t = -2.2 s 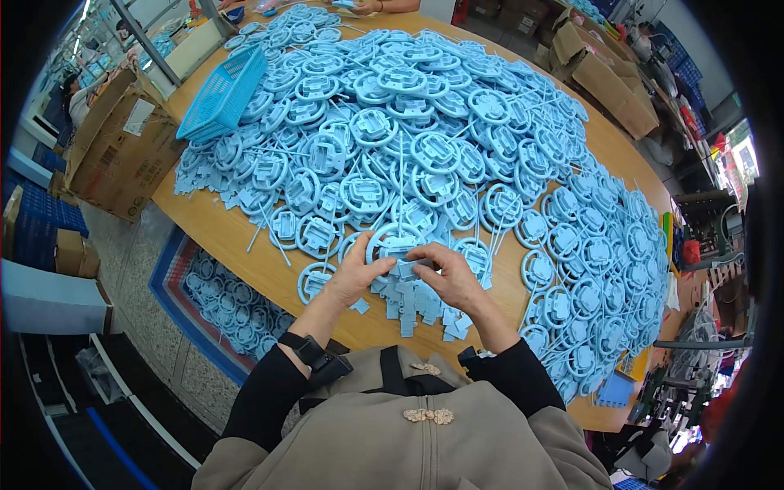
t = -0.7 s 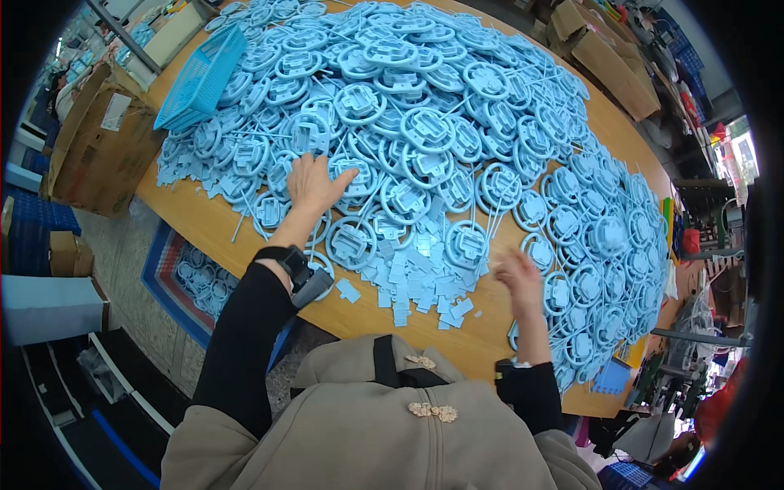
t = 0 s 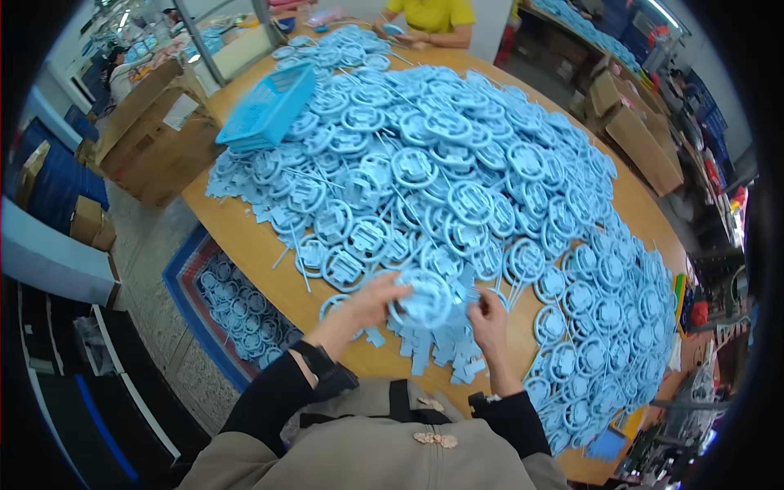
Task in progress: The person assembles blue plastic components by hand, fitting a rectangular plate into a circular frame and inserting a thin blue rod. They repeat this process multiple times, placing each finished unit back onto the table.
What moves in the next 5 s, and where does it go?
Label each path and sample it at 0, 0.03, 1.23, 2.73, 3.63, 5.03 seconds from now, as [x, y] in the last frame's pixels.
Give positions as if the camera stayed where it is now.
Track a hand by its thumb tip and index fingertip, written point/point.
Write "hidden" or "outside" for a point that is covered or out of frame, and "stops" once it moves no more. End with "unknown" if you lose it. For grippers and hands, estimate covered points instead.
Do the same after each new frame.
blue circular frame with rod: [423, 298] [428, 305] [443, 295] hidden hidden hidden
blue circular frame with rod: [337, 310] [337, 310] [337, 310] [382, 300] [462, 320] hidden
blue circular frame with rod: [385, 290] [385, 290] [385, 290] [385, 290] [385, 290] [401, 305]
small blue rectangular plate: hidden hidden hidden [446, 303] [460, 328] hidden
left hand: [408, 277]/[414, 271] [416, 289]/[419, 280] [448, 300]/[441, 269] [378, 300]/[378, 285] [441, 324]/[433, 294] [410, 308]/[388, 285]
right hand: [472, 308]/[473, 294] [476, 305]/[477, 289] [466, 295]/[467, 284] [450, 308]/[446, 301] [482, 325]/[485, 321] [460, 319]/[460, 315]

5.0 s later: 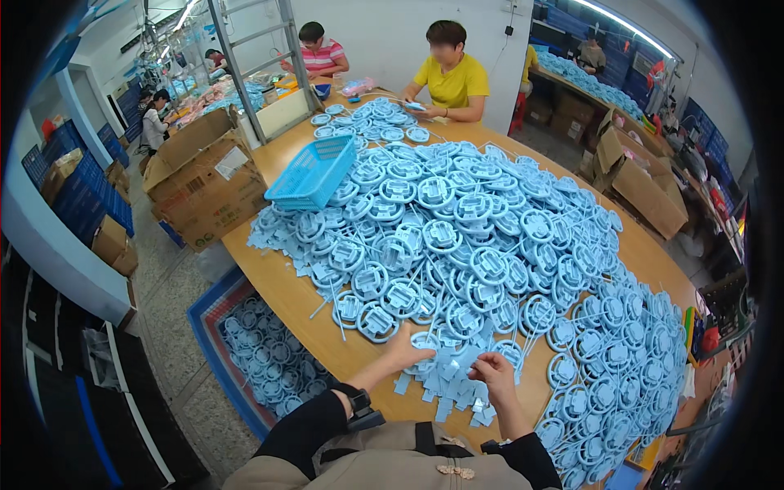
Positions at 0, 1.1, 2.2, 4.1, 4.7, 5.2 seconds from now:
blue circular frame with rod: [425, 352] [449, 329] hidden hidden hidden hidden
blue circular frame with rod: [505, 358] [505, 358] [505, 354] [485, 379] [507, 381] [545, 386]
small blue rectangular plate: [467, 359] [456, 335] hidden hidden hidden hidden
small blue rectangular plate: hidden hidden hidden [494, 384] [502, 385] [535, 392]
left hand: [433, 354]/[413, 334] [448, 343]/[439, 316] [455, 426]/[490, 411] [487, 387]/[484, 367] [500, 390]/[495, 366] [534, 392]/[530, 373]
right hand: [478, 361]/[478, 358] [462, 341]/[462, 339] [495, 372]/[511, 346] [500, 385]/[503, 382] [516, 386]/[521, 376] [552, 390]/[551, 388]

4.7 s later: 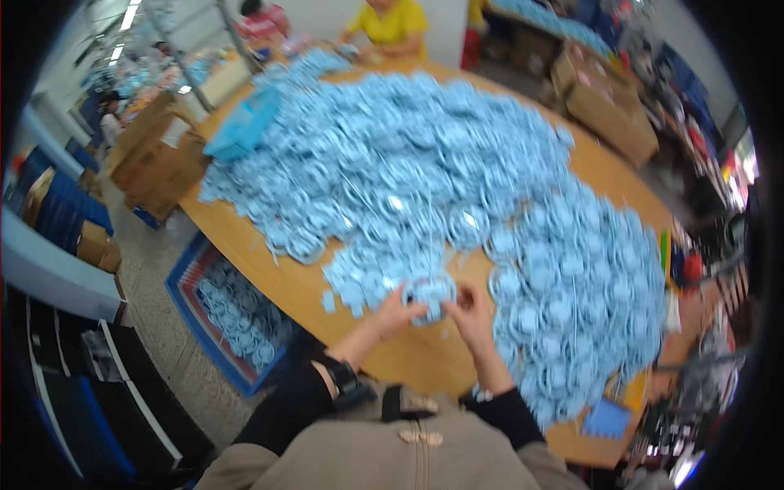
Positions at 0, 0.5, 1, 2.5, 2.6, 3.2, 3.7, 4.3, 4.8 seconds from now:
blue circular frame with rod: [429, 295] [479, 303] hidden hidden hidden hidden hidden hidden hidden
blue circular frame with rod: hidden hidden hidden [359, 283] [367, 281] [404, 274] [453, 289] [544, 283] hidden
blue circular frame with rod: [468, 227] [468, 227] [468, 227] [468, 227] [468, 227] [468, 227] [468, 227] [469, 241] [456, 255]
small blue rectangular plate: [430, 301] [473, 312] hidden hidden hidden hidden hidden hidden hidden
small blue rectangular plate: hidden hidden hidden [421, 274] [424, 279] [411, 275] [452, 295] hidden hidden
left hand: [425, 305]/[422, 283] [468, 310]/[464, 291] [448, 319]/[446, 303] [362, 290]/[360, 274] [366, 287]/[365, 271] [411, 285]/[402, 263] [451, 300]/[443, 280] [470, 266]/[473, 231] [457, 270]/[471, 239]
right hand: [444, 302]/[452, 293] [493, 310]/[495, 309] [496, 265]/[504, 252] [421, 279]/[427, 272] [428, 285]/[431, 280] [416, 282]/[417, 289] [465, 294]/[465, 290] [566, 299]/[561, 295] [462, 271]/[466, 266]

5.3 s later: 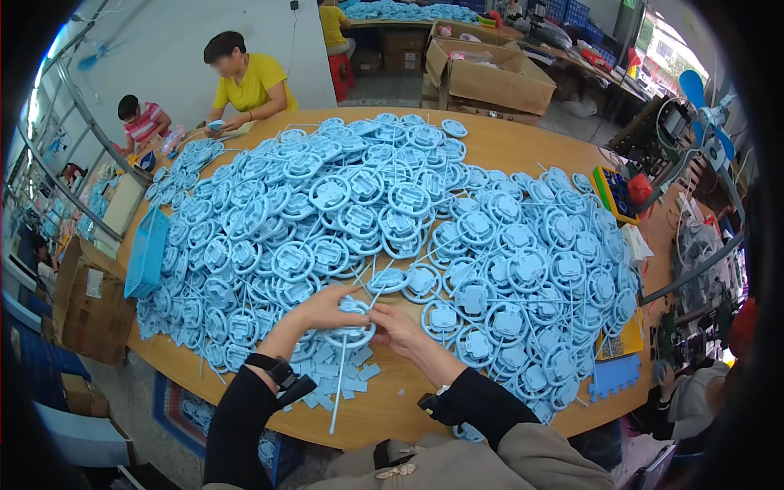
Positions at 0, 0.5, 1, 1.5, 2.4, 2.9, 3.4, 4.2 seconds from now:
blue circular frame with rod: [347, 322] [252, 372] [247, 387] [240, 393] [249, 376] [279, 435] [287, 405] [350, 366]
small blue rectangular plate: hidden hidden hidden hidden hidden [325, 375] [291, 409] [351, 373]
left hand: [362, 323]/[356, 291] [244, 372]/[243, 362] [237, 384]/[234, 382] [229, 389]/[229, 389] [233, 378]/[236, 370] [268, 443]/[268, 426] [275, 409]/[278, 393] [341, 379]/[328, 364]
right hand: [372, 307]/[362, 307] [448, 166]/[462, 163] [396, 186]/[415, 170] [438, 182]/[446, 179] [434, 272]/[425, 261] [335, 380]/[331, 370] [309, 412]/[302, 400] [359, 375]/[362, 360]

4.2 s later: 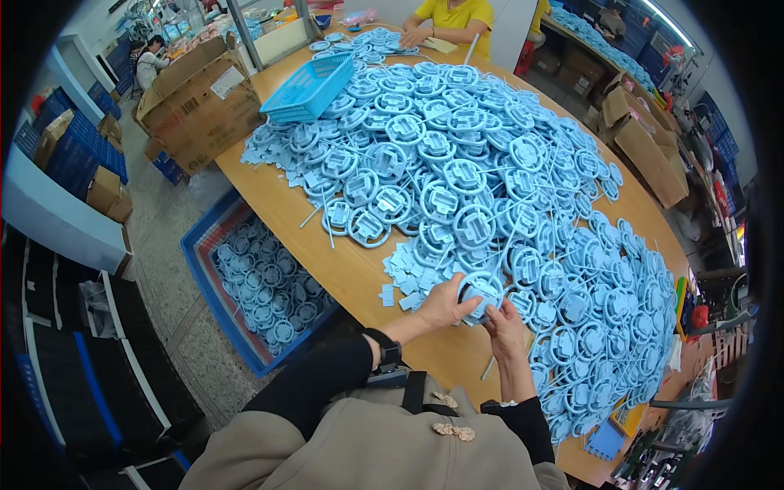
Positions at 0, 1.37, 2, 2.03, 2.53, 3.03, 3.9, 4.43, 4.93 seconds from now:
blue circular frame with rod: hidden [342, 163] [380, 193] [385, 202] [401, 247] [399, 246] [530, 264] hidden hidden
blue circular frame with rod: hidden hidden [273, 184] [273, 184] [273, 184] [273, 184] [273, 184] [268, 193] [348, 247]
small blue rectangular plate: hidden [432, 285] [462, 263] [458, 257] [400, 259] [405, 256] hidden hidden hidden
left hand: [477, 299]/[465, 281] [342, 159]/[319, 163] [372, 184]/[374, 183] [377, 192]/[379, 191] [396, 244]/[400, 237] [392, 253]/[391, 239] [291, 215]/[281, 211] [272, 191]/[262, 192] [349, 251]/[347, 234]
right hand: [488, 306]/[491, 294] [426, 295]/[441, 282] [460, 275]/[463, 269] [456, 265]/[459, 259] [417, 264]/[409, 249] [419, 256]/[435, 234] [523, 278]/[522, 272] [427, 294]/[436, 283] [431, 291]/[436, 281]

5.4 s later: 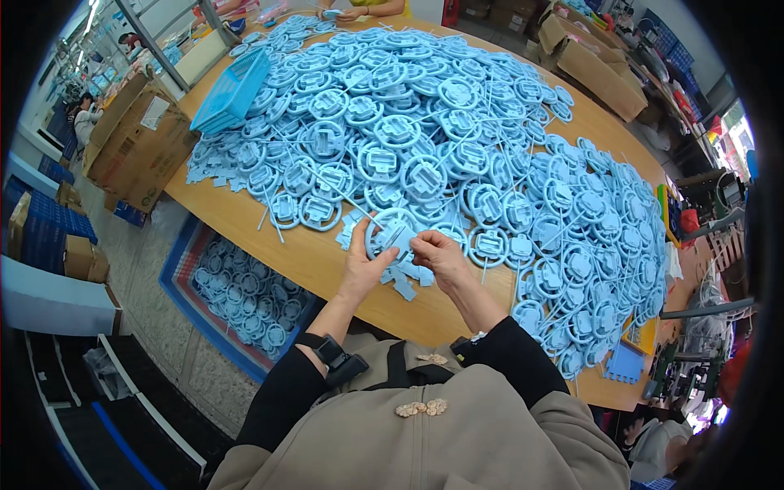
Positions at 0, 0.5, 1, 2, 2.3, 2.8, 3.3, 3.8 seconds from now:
blue circular frame with rod: [394, 238] [429, 245] [589, 204] hidden hidden hidden hidden hidden
blue circular frame with rod: hidden hidden hidden [372, 258] [401, 273] [421, 259] [446, 263] [614, 206]
small blue rectangular plate: [404, 243] [429, 252] hidden hidden hidden hidden hidden hidden
small blue rectangular plate: hidden hidden hidden [428, 277] [408, 269] [425, 268] [441, 274] hidden
left hand: [394, 249]/[374, 215] [428, 262]/[409, 224] [427, 193]/[421, 157] [362, 265]/[353, 258] [383, 259]/[385, 253] [413, 265]/[404, 244] [440, 272]/[431, 249] [454, 249]/[445, 219]
right hand: [412, 239]/[413, 241] [439, 251]/[437, 242] [517, 250]/[512, 242] [432, 288]/[432, 277] [428, 271]/[425, 264] [437, 275]/[440, 267] [454, 269]/[451, 260] [484, 278]/[484, 266]

